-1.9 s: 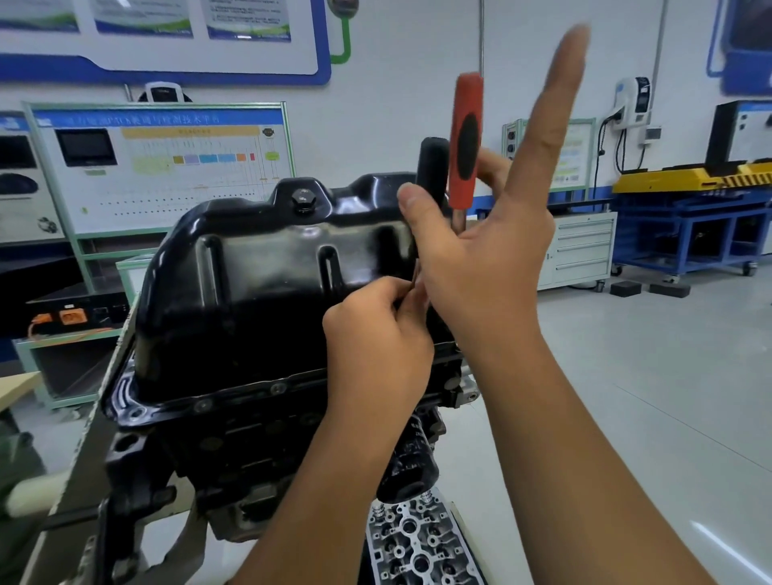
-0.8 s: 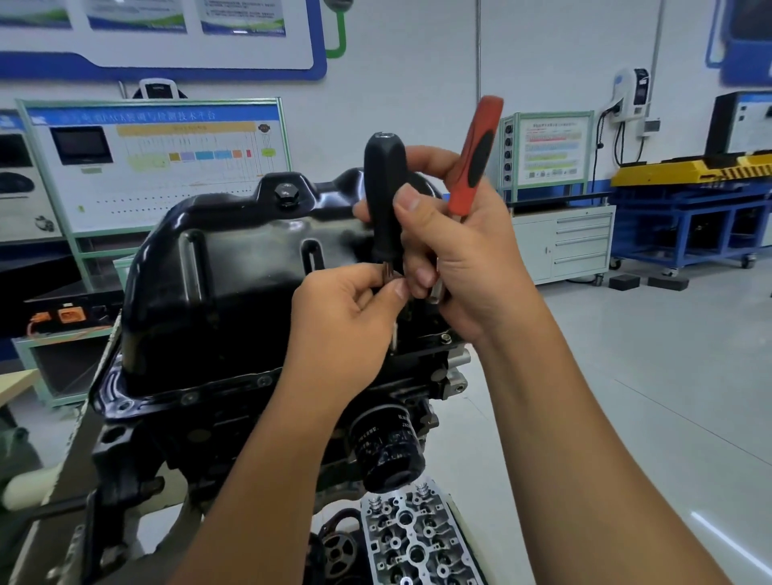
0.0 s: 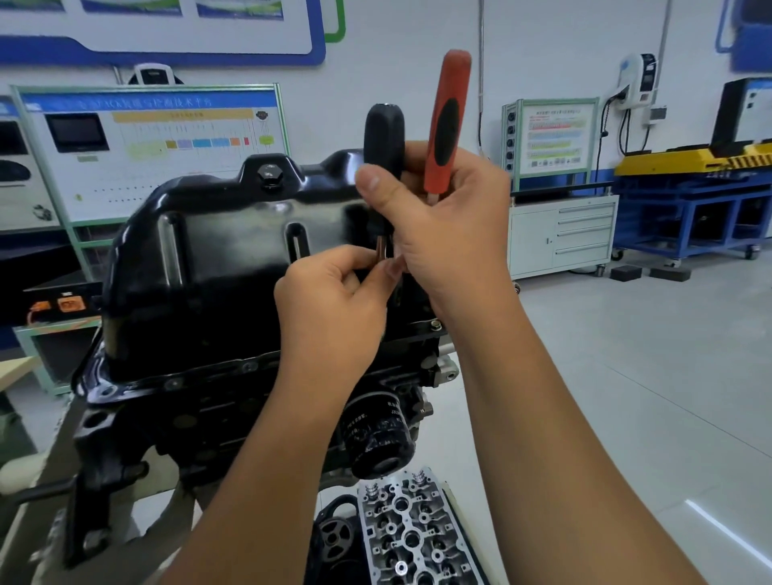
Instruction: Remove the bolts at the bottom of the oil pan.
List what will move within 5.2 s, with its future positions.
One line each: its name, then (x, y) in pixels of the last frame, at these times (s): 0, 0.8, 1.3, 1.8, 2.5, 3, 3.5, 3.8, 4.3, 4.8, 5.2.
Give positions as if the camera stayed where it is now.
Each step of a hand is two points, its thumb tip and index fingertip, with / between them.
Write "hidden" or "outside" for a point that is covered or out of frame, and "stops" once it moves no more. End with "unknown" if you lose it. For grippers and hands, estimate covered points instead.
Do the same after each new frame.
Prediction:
red-handled ratchet wrench: (439, 172) (444, 182) (448, 181) (445, 184) (424, 170) (423, 182) (426, 188) (423, 184) (423, 187) (422, 192) (418, 195)
black-handled socket driver: (384, 223) (380, 223) (367, 226) (379, 225) (371, 223) (369, 221) (365, 221) (366, 222) (363, 220) stops
left hand: (397, 257)/(398, 270) (391, 268)/(403, 282) (392, 266)/(392, 299) (393, 267)/(391, 286) (397, 261)/(385, 281) (385, 260)/(386, 281) (386, 264)/(386, 283) (392, 265)/(378, 284) (386, 266)/(386, 282) (382, 265)/(375, 291) (384, 270)/(380, 290)
right hand: (363, 180)/(379, 173) (369, 182)/(386, 181) (373, 177)/(381, 163) (384, 176)/(378, 154) (354, 180)/(391, 169) (360, 183)/(374, 171) (361, 194)/(364, 169) (356, 199)/(380, 177) (361, 198)/(374, 175) (367, 198)/(368, 173) (364, 194)/(366, 169)

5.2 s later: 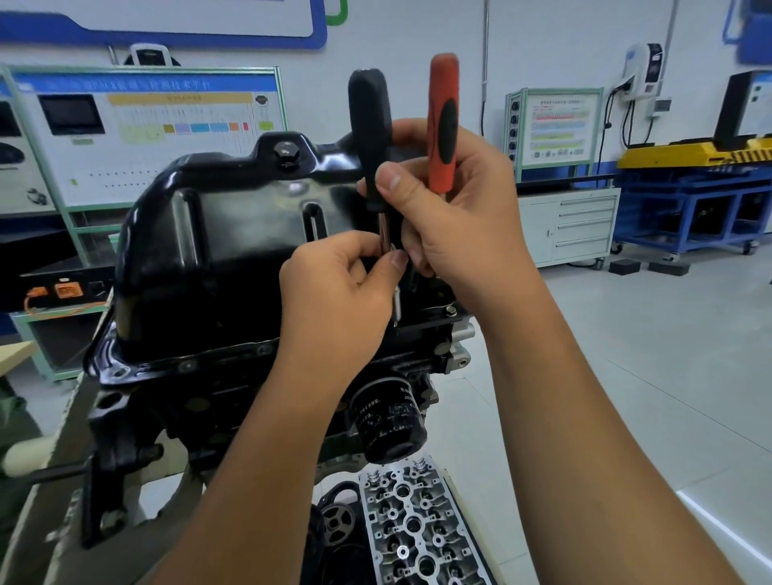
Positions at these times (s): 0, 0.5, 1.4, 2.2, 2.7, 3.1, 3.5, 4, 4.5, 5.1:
red-handled ratchet wrench: (442, 174) (444, 177) (460, 175) (442, 173) (418, 182) (449, 171) (451, 173) (489, 162) (509, 159) (513, 160)
black-handled socket driver: (380, 200) (391, 199) (402, 199) (401, 202) (392, 202) (405, 201) (422, 204) (444, 194) (461, 191) (462, 193)
left hand: (403, 252)/(399, 272) (408, 251)/(402, 272) (409, 263)/(410, 269) (405, 369)/(416, 364) (398, 352)/(385, 360) (393, 357)/(403, 356) (399, 332)/(390, 308) (405, 314)/(410, 314) (408, 309)/(407, 320) (400, 316)/(409, 318)
right hand: (387, 171)/(387, 146) (383, 179)/(387, 147) (391, 182)/(398, 142) (378, 184)/(401, 180) (373, 191)/(397, 140) (392, 182)/(407, 189) (392, 178)/(437, 172) (427, 165)/(450, 177) (444, 164)/(462, 171) (446, 162)/(468, 177)

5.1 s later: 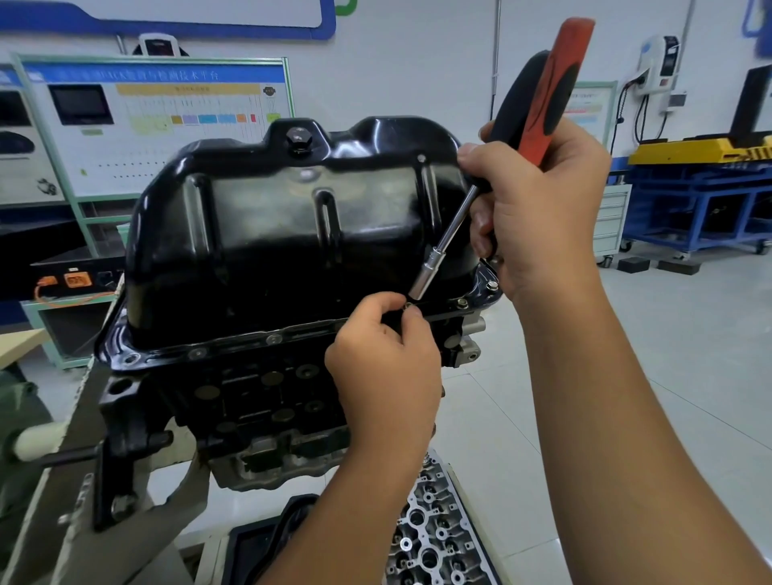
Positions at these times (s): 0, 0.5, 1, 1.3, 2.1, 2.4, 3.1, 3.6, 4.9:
red-handled ratchet wrench: (532, 148) (527, 151) (529, 150) (542, 150) (535, 159) (511, 164) (518, 173) (535, 189) (566, 97)
black-handled socket driver: (478, 182) (473, 184) (475, 186) (487, 184) (497, 191) (472, 192) (474, 194) (473, 186) (466, 180)
left hand: (411, 308)/(421, 310) (414, 303)/(415, 308) (409, 303)/(414, 309) (400, 295)/(415, 307) (442, 375)/(453, 351) (450, 348)/(459, 348) (490, 111)/(483, 130) (522, 89)/(475, 132) (493, 103)/(463, 138)
right hand: (463, 149)/(484, 165) (458, 153)/(479, 168) (460, 157)/(483, 169) (470, 155)/(489, 154) (476, 167)/(498, 173) (450, 175)/(480, 171) (462, 171)/(477, 187) (534, 186)/(524, 155) (486, 79)/(503, 68)

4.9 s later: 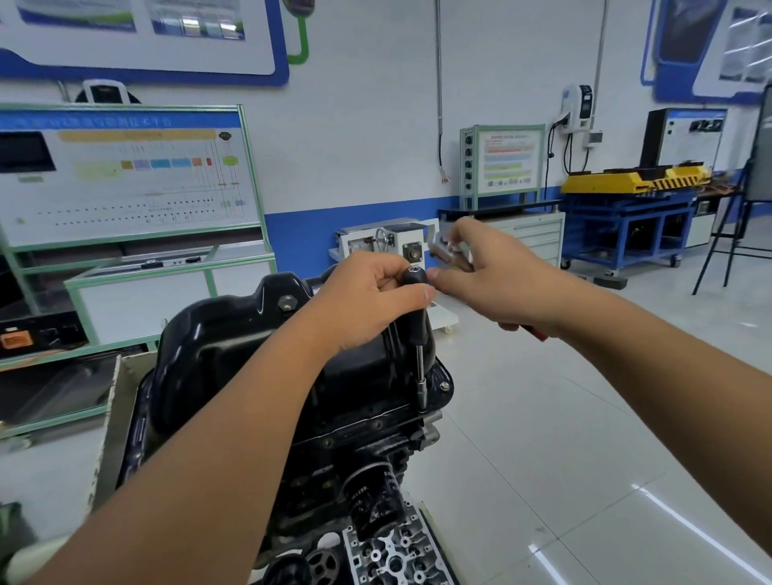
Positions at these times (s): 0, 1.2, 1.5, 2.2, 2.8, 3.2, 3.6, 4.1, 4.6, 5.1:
red-handled ratchet wrench: (482, 280) (486, 271) (476, 268) (452, 261) (479, 249) (505, 282) (495, 267) (476, 294) (490, 280) (463, 257)
left hand: (432, 289)/(413, 296) (432, 287)/(433, 281) (433, 293)/(439, 294) (447, 291)/(443, 280) (448, 304)/(429, 297) (449, 304)/(451, 282) (456, 310)/(442, 299) (450, 316)/(449, 302) (448, 314)/(443, 301) (443, 315)/(432, 302)
right hand: (426, 265)/(438, 251) (426, 253)/(415, 257) (397, 253)/(430, 267) (397, 257)/(446, 269) (463, 261)/(439, 263) (476, 295)/(484, 290) (453, 289)/(473, 280) (442, 310)/(462, 302) (443, 303)/(451, 290) (458, 271)/(445, 274)

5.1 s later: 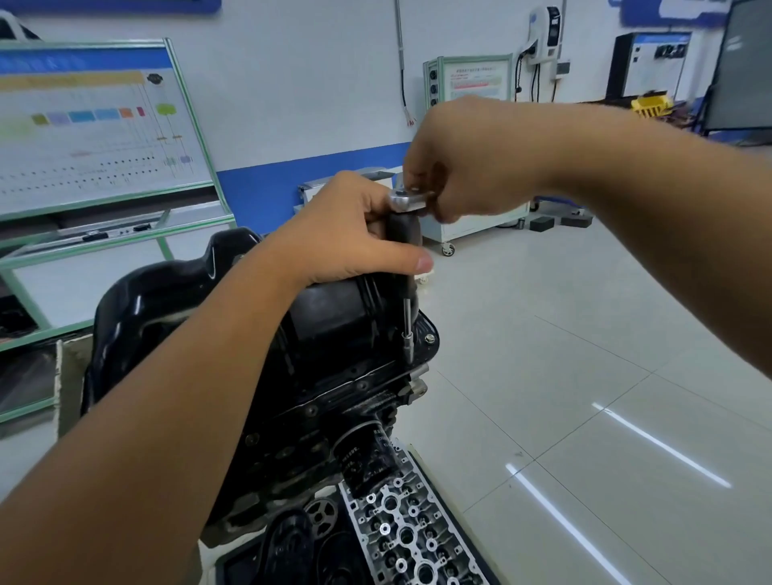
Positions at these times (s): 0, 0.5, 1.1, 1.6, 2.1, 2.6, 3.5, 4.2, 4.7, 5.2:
red-handled ratchet wrench: (444, 193) (434, 190) (460, 233) (477, 215) (477, 193) (452, 192) (488, 205) (468, 192) (468, 223) (466, 194)
left hand: (425, 263)/(412, 249) (431, 261)/(420, 249) (442, 268)/(426, 246) (434, 261)/(431, 237) (435, 257)/(425, 236) (436, 256)/(429, 232) (441, 249)/(432, 227) (431, 249)/(424, 227) (433, 260)/(425, 233) (430, 263)/(418, 240)
right hand: (440, 210)/(425, 215) (424, 208)/(420, 214) (409, 241)/(455, 229) (417, 239)/(441, 231) (425, 228)/(434, 222) (423, 221)/(431, 223) (413, 230)/(443, 215) (419, 223)/(426, 209) (406, 235)/(440, 216) (413, 220)/(424, 212)

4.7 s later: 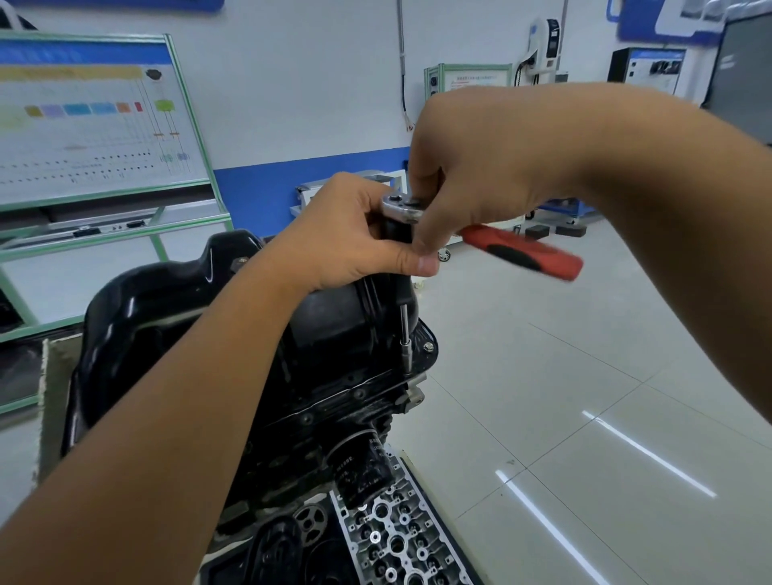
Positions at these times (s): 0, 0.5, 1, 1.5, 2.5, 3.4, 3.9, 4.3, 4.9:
red-handled ratchet wrench: (475, 235) (473, 205) (485, 212) (478, 243) (480, 242) (447, 196) (485, 234) (487, 220) (456, 252)
left hand: (438, 271)/(431, 243) (435, 274)/(423, 250) (437, 272)/(429, 253) (435, 279)/(425, 259) (432, 284)/(429, 261) (436, 269)/(421, 249) (438, 257)/(433, 239) (435, 263)/(430, 245) (439, 259)/(428, 243)
right hand: (412, 244)/(447, 227) (419, 230)/(430, 222) (420, 229)/(449, 221) (413, 253)/(445, 228) (415, 247)/(461, 233) (415, 228)/(425, 223) (426, 238)/(448, 234) (420, 235)/(430, 229) (410, 243)/(443, 236)

